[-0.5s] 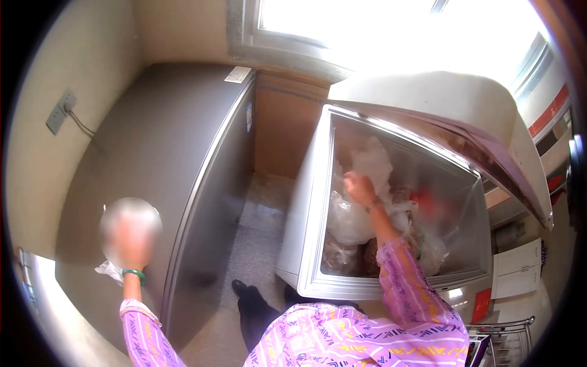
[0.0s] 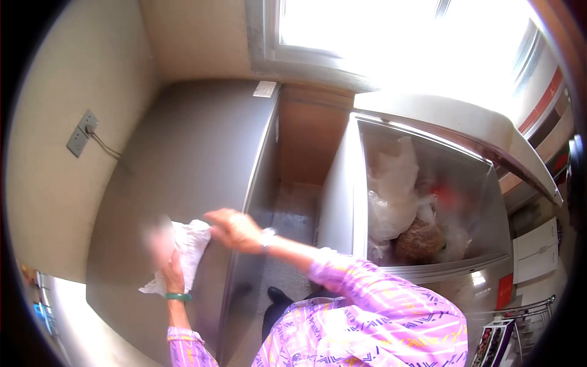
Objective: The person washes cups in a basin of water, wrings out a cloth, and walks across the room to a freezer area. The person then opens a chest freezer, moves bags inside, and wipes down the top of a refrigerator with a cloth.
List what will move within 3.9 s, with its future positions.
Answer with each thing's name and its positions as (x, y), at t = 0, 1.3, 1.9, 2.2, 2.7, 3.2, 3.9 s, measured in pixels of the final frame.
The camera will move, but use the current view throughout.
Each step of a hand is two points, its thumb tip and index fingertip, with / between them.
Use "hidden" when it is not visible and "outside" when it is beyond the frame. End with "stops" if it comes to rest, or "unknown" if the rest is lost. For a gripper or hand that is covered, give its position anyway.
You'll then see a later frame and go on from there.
white cloth: (183, 252) (222, 148) (226, 147) (225, 143) (231, 151) (269, 275) hidden
left hand: (173, 250)/(157, 234) (162, 202)/(150, 195) (164, 200)/(152, 196) (163, 210)/(150, 206) (174, 264)/(160, 257) outside/(200, 364) unknown
right hand: (214, 232)/(209, 217) (218, 162)/(219, 141) (218, 161)/(221, 140) (218, 156)/(216, 137) (221, 165)/(223, 143) (262, 284)/(255, 260) unknown

